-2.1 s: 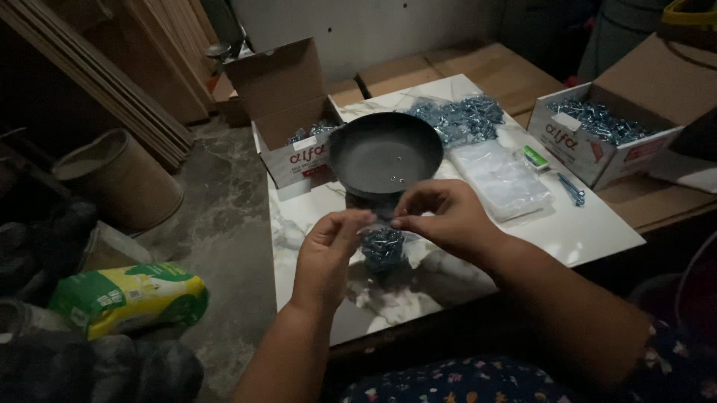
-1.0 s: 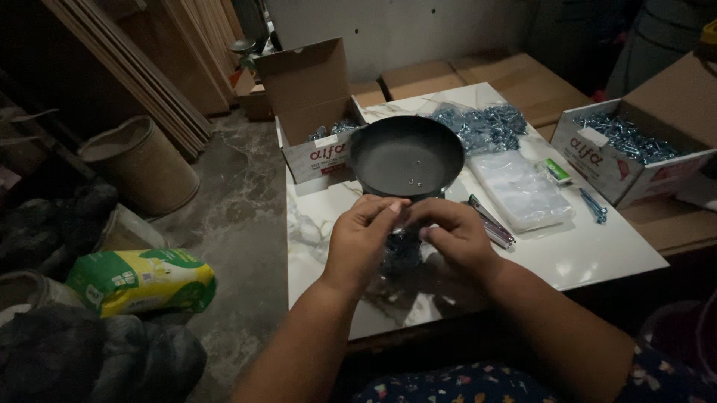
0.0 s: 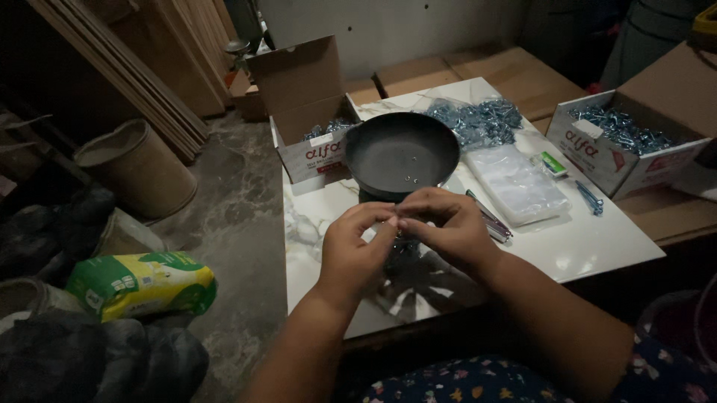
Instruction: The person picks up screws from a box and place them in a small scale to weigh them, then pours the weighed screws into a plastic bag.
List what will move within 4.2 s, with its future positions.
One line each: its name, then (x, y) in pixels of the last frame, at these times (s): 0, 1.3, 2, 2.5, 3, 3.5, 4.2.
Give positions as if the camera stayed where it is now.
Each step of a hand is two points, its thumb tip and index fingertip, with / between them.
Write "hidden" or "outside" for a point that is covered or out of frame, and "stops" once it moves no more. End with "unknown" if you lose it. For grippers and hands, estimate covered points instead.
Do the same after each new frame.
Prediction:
metal stapler with green tip: (490, 218) (490, 218) (490, 218) (490, 218) (472, 208) (471, 198) (389, 217)
left hand: (397, 221)/(397, 221) (402, 226)/(396, 210) (384, 228)/(394, 224) (397, 229)/(391, 224) stops
right hand: (403, 224)/(398, 210) (403, 225)/(400, 209) (413, 228)/(401, 224) (410, 225)/(402, 214) (476, 211)/(480, 197) (471, 214)/(472, 190) (400, 228)/(417, 217)

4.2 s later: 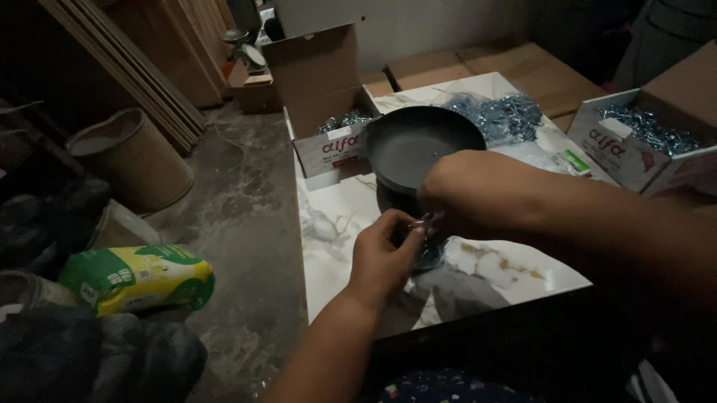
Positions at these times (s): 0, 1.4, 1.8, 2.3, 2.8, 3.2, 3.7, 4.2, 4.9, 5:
small clear plastic bag of screws: (429, 245) (429, 243) (426, 234) (402, 213) (319, 107) hidden hidden hidden hidden hidden
small clear plastic bag of screws: hidden hidden hidden hidden hidden hidden hidden hidden (486, 177) (440, 250)
metal stapler with green tip: (432, 217) hidden (486, 167) (498, 233) (498, 232) (506, 207) (494, 193) (506, 215) stops
left hand: (419, 231)/(416, 227) (437, 233)/(420, 217) (437, 237)/(430, 224) (424, 240)/(387, 189) (312, 101)/(292, 71) (328, 111)/(311, 107) (388, 228)/(381, 210) (380, 249)/(377, 237) (433, 261)/(414, 207) (465, 287)/(440, 210)
right hand: (431, 227)/(448, 216) (432, 226)/(438, 216) (490, 185)/(480, 155) (497, 244)/(495, 220) (495, 244)/(492, 223) (518, 212)/(506, 208) (468, 216)/(494, 196) (515, 106)/(519, 111) (511, 110)/(496, 123) (472, 185)/(454, 197)

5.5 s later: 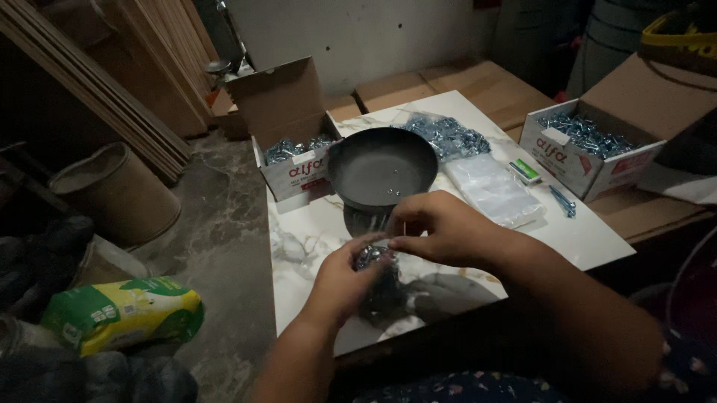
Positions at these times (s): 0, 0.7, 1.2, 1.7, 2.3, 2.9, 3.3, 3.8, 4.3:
small clear plastic bag of screws: (376, 264) (370, 244) (375, 246) (372, 248) (378, 253) (376, 257) (374, 250) (375, 254) (371, 257)
left hand: (398, 257)/(388, 237) (347, 215)/(361, 208) (360, 212)/(364, 205) (364, 208)/(372, 207) (367, 235)/(374, 244) (368, 236)/(372, 227) (361, 234)/(369, 228) (366, 237)/(364, 225) (360, 239)/(369, 233)
right hand: (389, 244)/(392, 238) (387, 216)/(394, 207) (394, 232)/(386, 217) (376, 231)/(372, 224) (379, 230)/(369, 222) (376, 234)/(370, 223) (378, 235)/(374, 231) (382, 235)/(377, 224) (380, 239)/(373, 232)

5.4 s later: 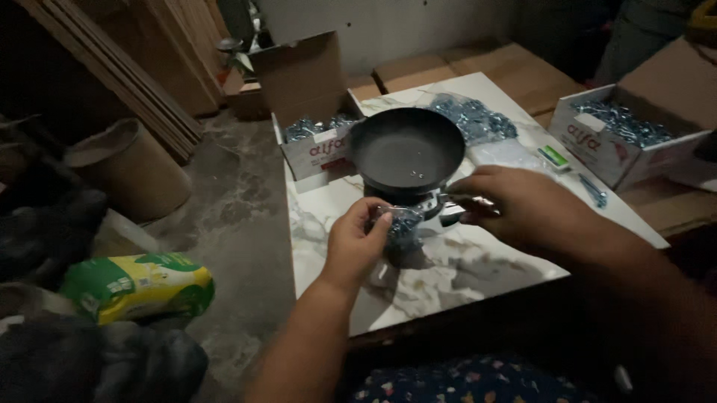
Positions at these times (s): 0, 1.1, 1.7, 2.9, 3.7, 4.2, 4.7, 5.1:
small clear plastic bag of screws: (401, 229) (396, 241) (398, 238) (399, 243) (390, 227) (326, 154) (342, 121) (329, 120)
metal stapler with green tip: (467, 207) hidden hidden hidden (398, 205) (498, 200) (487, 193) (477, 190)
left hand: (387, 217)/(389, 207) (382, 217)/(386, 202) (386, 226)/(388, 209) (392, 223)/(395, 215) (411, 239)/(383, 187) (347, 158)/(315, 143) (322, 111)/(324, 94) (345, 132)/(347, 115)
right hand: (461, 217)/(455, 195) (373, 213)/(385, 208) (391, 218)/(398, 209) (385, 233)/(401, 214) (412, 202)/(414, 192) (497, 216)/(496, 201) (479, 228)/(475, 208) (464, 218)/(470, 200)

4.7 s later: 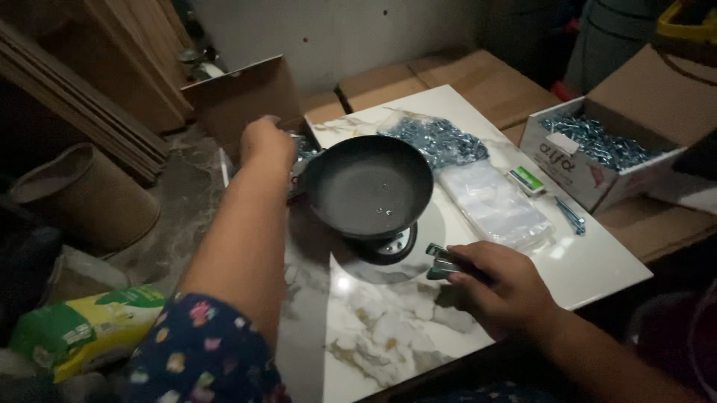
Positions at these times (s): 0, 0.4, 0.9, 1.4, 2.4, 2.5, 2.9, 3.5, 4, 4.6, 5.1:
small clear plastic bag of screws: (299, 151) (284, 152) stops
small clear plastic bag of screws: hidden hidden hidden (449, 170) (359, 288) (359, 286) (370, 286) (374, 291) (368, 297) (374, 301) (373, 309)
metal stapler with green tip: (455, 265) (449, 255) (479, 318) stops
left hand: (276, 143)/(278, 121) (291, 181)/(293, 159) (335, 299)/(344, 282) (338, 302)/(343, 284) (363, 319)/(369, 271) (379, 317)/(366, 273) (346, 257)/(358, 240) (369, 276)/(348, 234) (350, 246)/(360, 236) (357, 279)/(353, 284) (357, 289)/(358, 269)
right hand: (453, 278)/(448, 252) (437, 262)/(443, 237) (425, 171)/(431, 179) (454, 124)/(463, 138) (386, 276)/(388, 273) (390, 269)/(388, 263) (371, 265)/(374, 246) (381, 258)/(388, 255) (384, 281)/(373, 280) (380, 278)/(365, 264) (376, 283)/(363, 269)

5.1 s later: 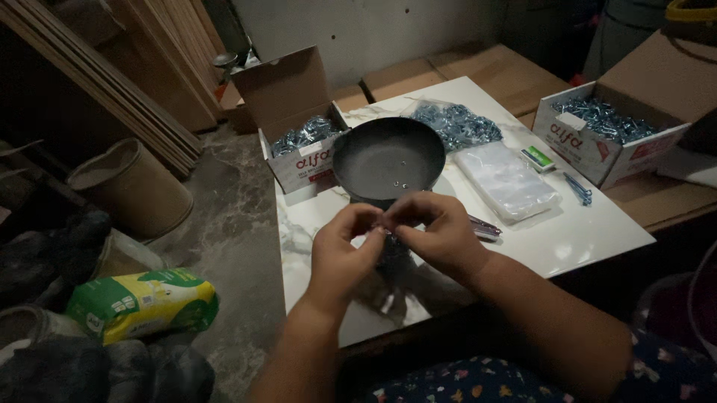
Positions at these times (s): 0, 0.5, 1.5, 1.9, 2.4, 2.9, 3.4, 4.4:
metal stapler with green tip: (483, 228) (483, 228) (483, 228) (483, 228) (446, 219) (403, 220) hidden hidden
left hand: (379, 231)/(381, 214) (375, 223)/(384, 222) (371, 228)/(381, 222) (381, 227)/(374, 213) (377, 224)/(380, 222) (377, 226)/(380, 226) (377, 230)/(377, 228) (384, 230)/(384, 221)
right hand: (396, 227)/(385, 214) (402, 218)/(387, 219) (397, 233)/(393, 227) (393, 232)/(392, 224) (441, 250)/(456, 210) (423, 229)/(422, 212) (399, 224)/(414, 227) (379, 231)/(392, 221)

